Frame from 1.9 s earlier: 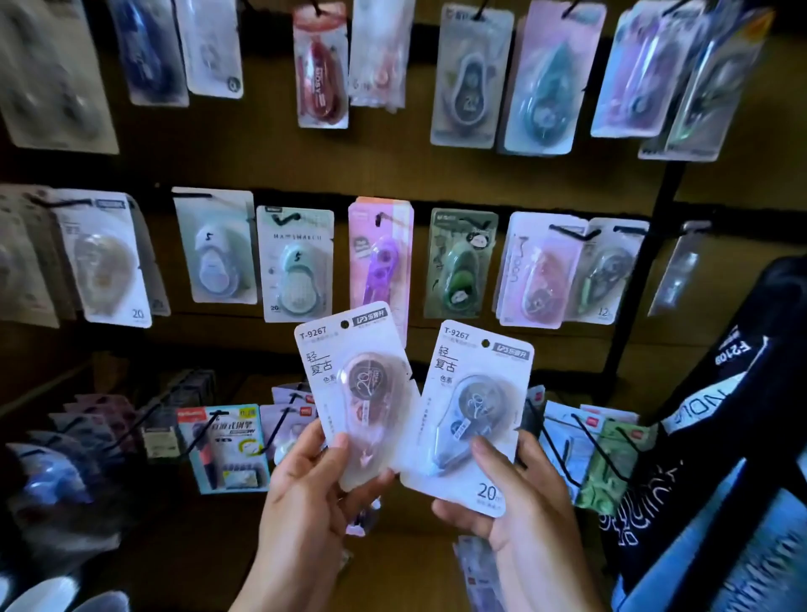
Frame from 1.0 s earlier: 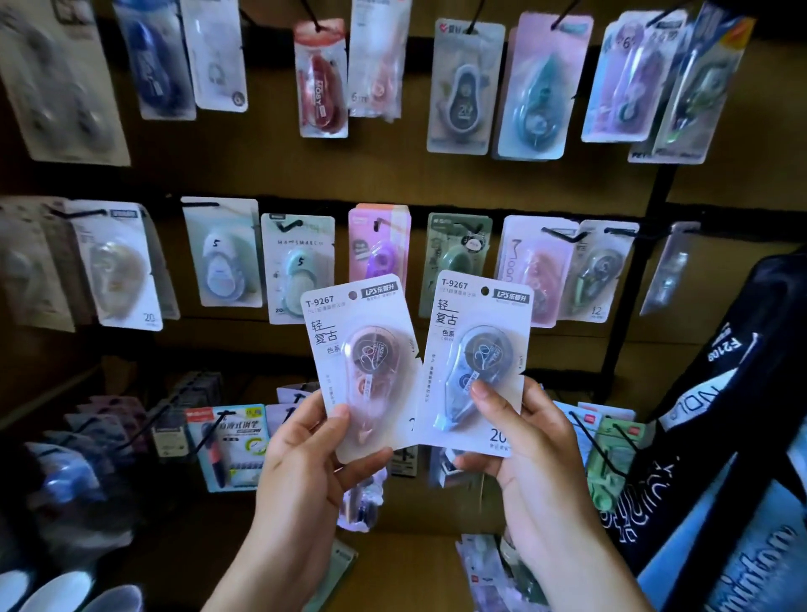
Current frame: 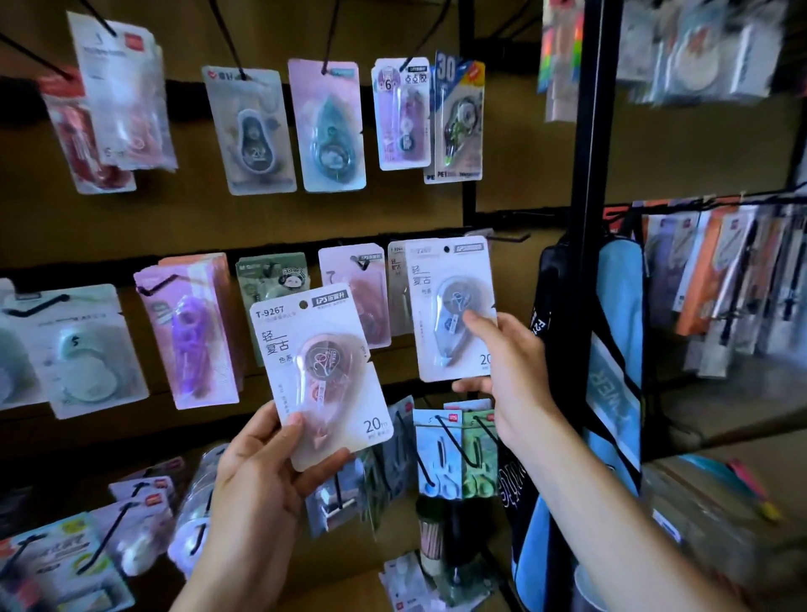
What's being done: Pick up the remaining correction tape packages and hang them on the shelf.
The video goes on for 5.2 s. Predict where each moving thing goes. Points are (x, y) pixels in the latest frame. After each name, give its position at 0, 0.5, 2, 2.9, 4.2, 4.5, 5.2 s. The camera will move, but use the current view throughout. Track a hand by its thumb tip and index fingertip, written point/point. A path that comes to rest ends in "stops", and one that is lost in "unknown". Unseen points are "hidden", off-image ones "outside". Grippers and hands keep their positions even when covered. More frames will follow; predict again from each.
pink T-9267 correction tape package: (322, 375) (308, 382) (448, 305) (421, 296) stops
left hand: (299, 416)/(315, 388) (282, 423)/(300, 395) (310, 448)/(317, 433) (259, 482)/(267, 466) unknown
right hand: (463, 311)/(463, 322) (460, 312)/(462, 325) (438, 304)/(438, 306) (430, 331)/(440, 351) outside outside outside

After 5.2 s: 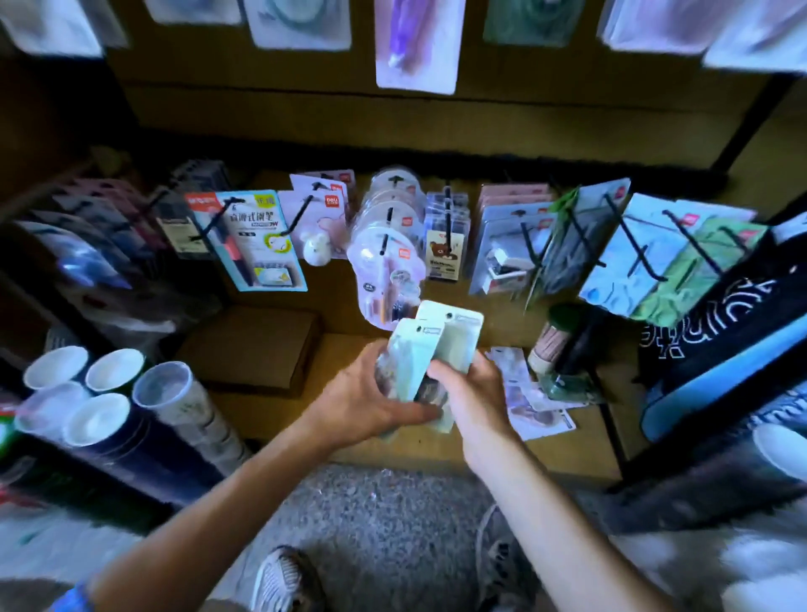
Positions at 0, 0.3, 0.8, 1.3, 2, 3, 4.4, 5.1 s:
mint green Moon correction tape package: (456, 353) (471, 310) (529, 161) outside hidden hidden hidden hidden
mint green Moon correction tape package: (406, 366) (393, 333) (354, 222) (384, 124) (60, 125) (501, 75) (703, 53) (582, 9)
left hand: (437, 407)/(402, 345) (405, 315)/(391, 301) (354, 218)/(361, 206) (409, 170)/(382, 152) (101, 170)/(60, 166) (527, 148)/(488, 133) (717, 145)/(677, 112) (638, 64)/(556, 68)
right hand: (429, 361)/(431, 343) (447, 294)/(440, 292) (520, 241)/(508, 220) (544, 219)/(561, 207) (282, 222)/(318, 190) (787, 136)/(771, 112) outside outside

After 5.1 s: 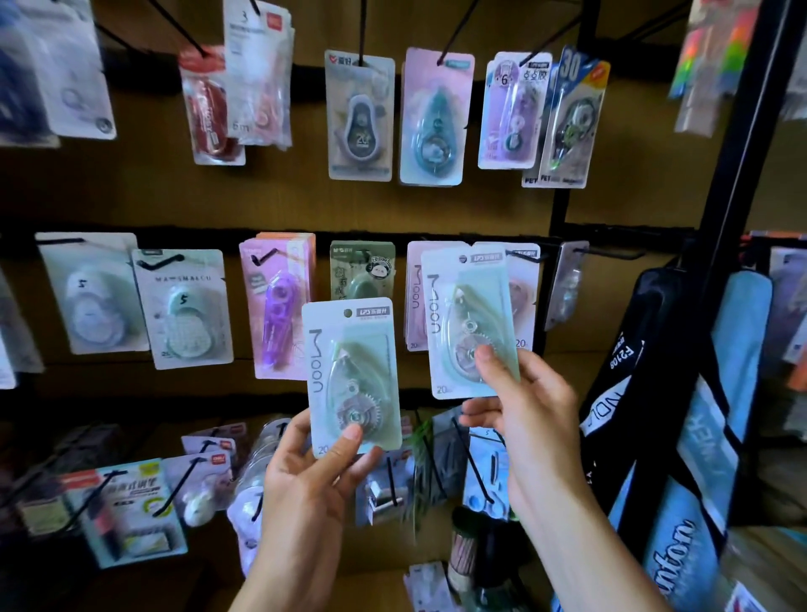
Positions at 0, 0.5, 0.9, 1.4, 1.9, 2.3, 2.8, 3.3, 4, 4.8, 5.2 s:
mint green Moon correction tape package: (470, 321) (435, 301) (419, 295) (419, 295) (419, 295) (419, 295) hidden hidden hidden hidden hidden
mint green Moon correction tape package: (352, 376) (347, 363) (373, 364) (466, 324) (468, 316) (468, 326) (437, 286) stops
dark green cartoon correction tape package: (492, 606) (492, 606) (492, 606) (492, 606) (492, 606) (492, 606) (492, 606) (492, 606) (492, 606) outside outside
left hand: (368, 425)/(348, 400) (349, 421)/(340, 390) (384, 424)/(384, 392) (416, 416)/(413, 392) (384, 426)/(384, 408) (373, 431)/(376, 409) (334, 442)/(336, 419) outside/(373, 595) outside outside outside
right hand: (481, 349)/(477, 350) (442, 318)/(444, 328) (440, 378)/(434, 373) (458, 332)/(458, 321) (461, 321)/(469, 310) (461, 328)/(471, 315) (432, 323)/(436, 361) outside outside/(474, 587) outside outside

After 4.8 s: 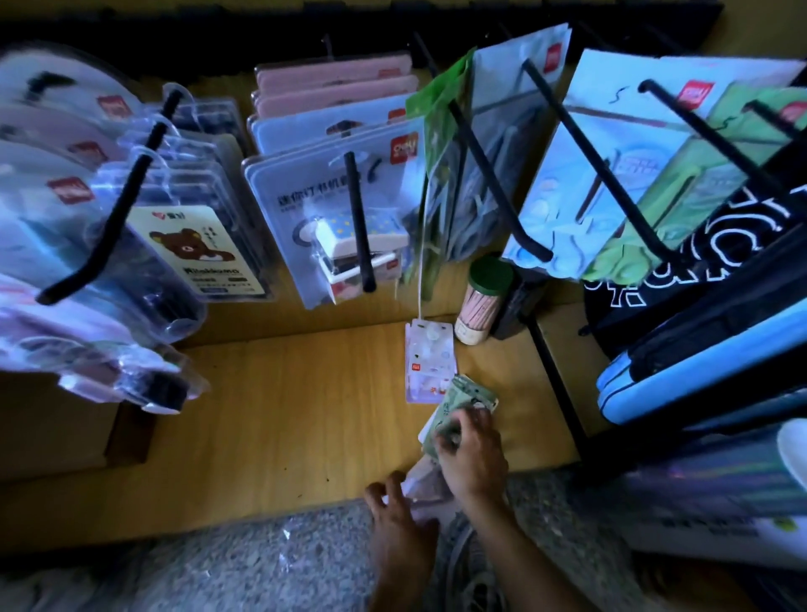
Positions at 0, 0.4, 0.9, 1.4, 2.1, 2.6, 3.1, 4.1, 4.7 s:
dark green cartoon correction tape package: (459, 414) (461, 414) (432, 468) hidden hidden hidden hidden hidden hidden
pink 12 m correction tape package: (430, 429) (425, 434) (383, 478) hidden hidden hidden hidden hidden hidden
pink T-9267 correction tape package: (426, 490) (414, 502) (331, 538) outside hidden hidden hidden hidden hidden
left hand: (441, 532)/(412, 477) (400, 519)/(385, 498) (300, 583)/(328, 547) outside unknown
right hand: (433, 438)/(448, 421) (429, 415)/(487, 412) (397, 463)/(420, 446) outside unknown

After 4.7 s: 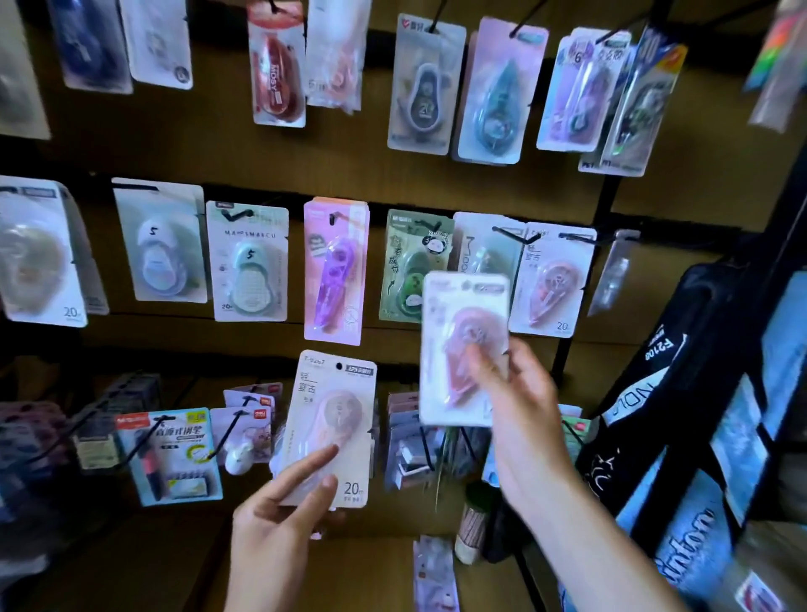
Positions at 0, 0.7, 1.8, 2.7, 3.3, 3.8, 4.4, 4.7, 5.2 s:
pink 12 m correction tape package: (464, 350) (529, 297) (482, 272) (482, 272) hidden hidden hidden hidden hidden
pink T-9267 correction tape package: (328, 429) (327, 427) (343, 406) (533, 297) (491, 281) stops
pale blue Deli correction tape package: (435, 562) (435, 562) (435, 562) (435, 562) (435, 562) (435, 562) (435, 562) (430, 555) (390, 610)
lilac cartoon 30 m correction tape package: (436, 597) (436, 597) (436, 597) (436, 597) (436, 597) (436, 597) (436, 597) (417, 566) outside
left hand: (339, 485)/(342, 453) (330, 490)/(341, 458) (328, 479)/(315, 491) (376, 488)/(385, 466) (365, 491)/(374, 474) (358, 503)/(361, 491) outside outside outside
right hand: (471, 344)/(477, 335) (537, 296)/(544, 284) (340, 445)/(335, 434) (537, 335)/(526, 334) (502, 305)/(503, 302) (505, 434)/(500, 450) (440, 603)/(449, 586) (401, 583)/(429, 546) outside

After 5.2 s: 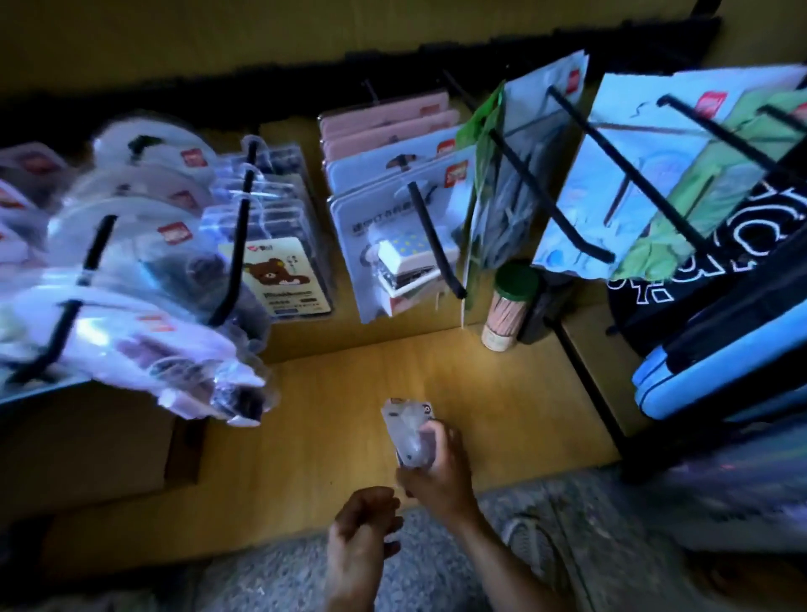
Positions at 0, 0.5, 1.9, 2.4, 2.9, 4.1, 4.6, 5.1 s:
pale blue Deli correction tape package: (411, 430) (431, 531) hidden hidden hidden hidden hidden hidden
lilac cartoon 30 m correction tape package: (403, 457) outside hidden hidden hidden hidden hidden hidden
left hand: (390, 502)/(391, 495) (438, 592)/(457, 522) unknown
right hand: (396, 480)/(411, 441) (405, 565)/(470, 476) unknown

